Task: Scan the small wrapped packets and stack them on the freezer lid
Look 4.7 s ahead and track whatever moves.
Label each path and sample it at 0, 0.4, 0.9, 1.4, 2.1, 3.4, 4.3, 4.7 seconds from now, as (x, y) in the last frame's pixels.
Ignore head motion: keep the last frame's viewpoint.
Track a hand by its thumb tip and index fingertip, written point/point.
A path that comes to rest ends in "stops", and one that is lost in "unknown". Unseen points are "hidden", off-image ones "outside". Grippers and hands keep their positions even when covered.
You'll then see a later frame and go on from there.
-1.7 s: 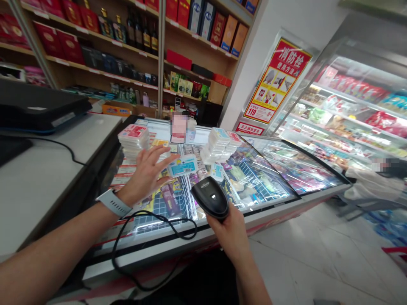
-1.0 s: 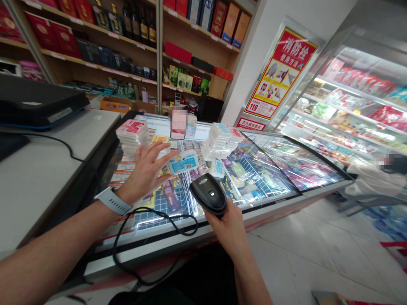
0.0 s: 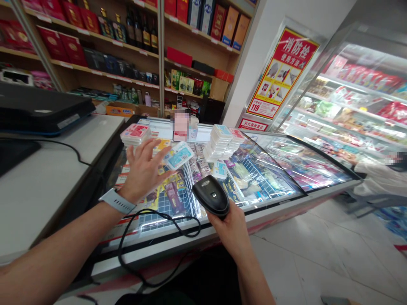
black barcode scanner: (211, 196) (214, 196) (226, 203) (257, 221) (255, 221) (210, 194) (213, 197) (219, 201)
blue-label wrapped packet: (179, 156) (164, 139) (165, 144) (162, 141) (162, 141) (162, 141) (162, 141) hidden
blue-label wrapped packet: (220, 169) (220, 169) (220, 169) (223, 170) (221, 170) (185, 163) (176, 153) (162, 138)
left hand: (172, 167)/(170, 149) (170, 148)/(157, 133) (184, 155)/(178, 141) (233, 178)/(217, 168) (225, 179)/(214, 168) (176, 174)/(179, 156) (172, 167)/(167, 148) (169, 146)/(156, 134)
right hand: (209, 210)/(211, 204) (214, 211)/(215, 207) (226, 217)/(226, 215) (255, 233)/(253, 230) (253, 233)/(251, 229) (209, 208)/(210, 205) (212, 210)/(212, 206) (220, 216)/(220, 211)

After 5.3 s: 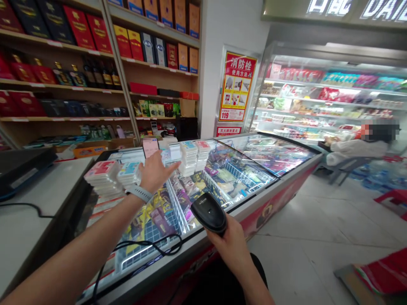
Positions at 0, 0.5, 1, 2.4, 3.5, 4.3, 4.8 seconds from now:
black barcode scanner: (209, 213) (227, 217) (223, 215) (185, 213) (185, 213) (191, 214) (192, 213)
blue-label wrapped packet: (189, 145) (189, 145) (182, 145) (158, 185) (159, 185) (98, 165) (97, 167)
left hand: (179, 162)/(164, 152) (190, 147)/(185, 151) (179, 151)/(177, 155) (141, 189)/(143, 188) (143, 189)/(143, 188) (89, 176)/(87, 182) (87, 172)/(83, 185)
right hand: (211, 227)/(210, 223) (227, 230)/(225, 225) (223, 229)/(222, 224) (184, 227)/(188, 224) (184, 226)/(188, 224) (189, 227)/(193, 223) (191, 226)/(194, 223)

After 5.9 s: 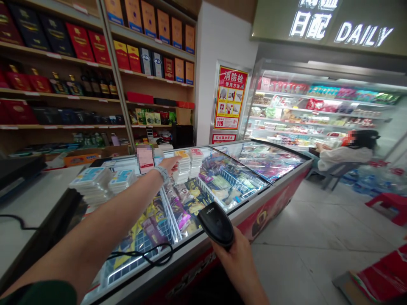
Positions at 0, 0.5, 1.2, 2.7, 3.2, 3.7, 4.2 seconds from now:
black barcode scanner: (216, 224) (209, 223) (172, 218) (164, 218) (169, 219) (178, 219) (202, 216)
orange-label wrapped packet: (182, 155) (169, 164) (136, 192) (135, 195) (115, 178) (119, 176) (119, 176)
left hand: (180, 157)/(178, 161) (164, 166)/(160, 171) (119, 199)/(121, 197) (120, 200)/(120, 199) (108, 183)/(106, 191) unknown
right hand: (214, 238)/(214, 231) (208, 238)/(208, 231) (171, 233)/(173, 228) (166, 231)/(168, 227) (169, 233)/(171, 228) (179, 233)/(180, 227) (201, 231)/(202, 226)

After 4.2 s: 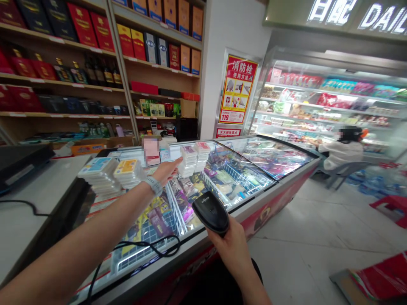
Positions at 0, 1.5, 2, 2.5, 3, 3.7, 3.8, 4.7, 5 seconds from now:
black barcode scanner: (211, 212) (192, 212) (185, 209) (186, 209) (186, 209) (191, 210) (192, 210) (223, 214) (225, 213)
purple-label wrapped packet: (188, 150) (161, 184) (161, 186) (161, 186) (160, 186) (126, 167) (127, 167) (130, 164) (130, 164)
left hand: (184, 158)/(179, 167) (149, 189)/(145, 186) (148, 190)/(145, 188) (148, 190)/(145, 188) (148, 190)/(146, 188) (117, 174)/(117, 178) (123, 174)/(120, 177) (189, 154)/(185, 161) (183, 153)/(181, 157)
right hand: (210, 227)/(211, 221) (195, 226)/(195, 224) (189, 224)/(191, 223) (189, 224)/(191, 222) (190, 225)/(191, 221) (193, 223)/(193, 221) (195, 224)/(195, 221) (223, 227)/(222, 224) (225, 227)/(225, 224)

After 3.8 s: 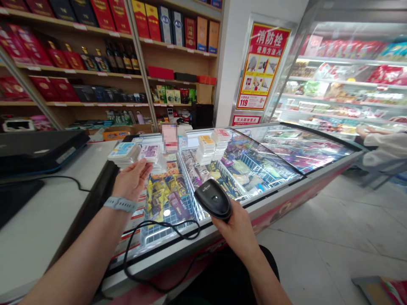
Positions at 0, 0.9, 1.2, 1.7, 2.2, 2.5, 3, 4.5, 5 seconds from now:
black barcode scanner: (213, 199) (247, 207) (248, 206) (235, 196) (220, 194) (220, 194) (219, 195) (237, 201) (249, 207)
orange-label wrapped packet: (206, 140) (208, 140) (205, 140) (193, 166) (194, 171) (194, 171) (193, 171) hidden (177, 168)
left hand: (146, 158)/(143, 162) (207, 141)/(203, 148) (201, 140)/(199, 144) (186, 171)/(182, 169) (187, 176)/(182, 173) (188, 176)/(182, 174) (187, 175)/(181, 175) (199, 155)/(187, 144) (210, 147)/(203, 139)
right hand: (216, 213)/(216, 211) (246, 220)/(244, 216) (248, 221)/(247, 217) (236, 211)/(237, 208) (222, 209)/(224, 206) (221, 209)/(223, 205) (221, 209)/(223, 206) (238, 215)/(238, 213) (251, 222)/(249, 215)

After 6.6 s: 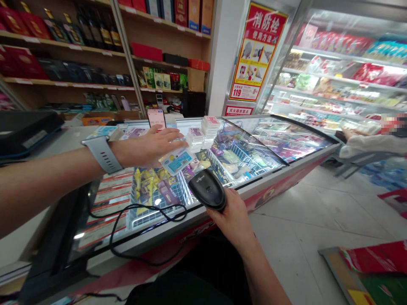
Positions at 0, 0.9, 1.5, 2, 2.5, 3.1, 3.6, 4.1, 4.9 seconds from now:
black barcode scanner: (207, 189) (208, 189) (213, 191) (217, 191) (230, 195) (232, 195) (214, 192) (202, 187) (199, 177)
blue-label wrapped packet: (177, 160) (178, 159) (163, 149) (163, 151) (163, 152) (163, 154) hidden hidden hidden
purple-label wrapped packet: (196, 133) (196, 133) (196, 133) (196, 133) (196, 133) (195, 133) (182, 160) (173, 165) (168, 158)
left hand: (166, 168)/(187, 149) (164, 162)/(186, 144) (156, 156)/(165, 138) (164, 158)/(167, 138) unknown
right hand: (212, 206)/(213, 203) (213, 205)/(213, 202) (216, 205)/(216, 202) (220, 205)/(220, 202) (231, 208)/(231, 205) (233, 209)/(232, 204) (218, 208)/(219, 204) (207, 201)/(210, 201) (204, 192)/(205, 188)

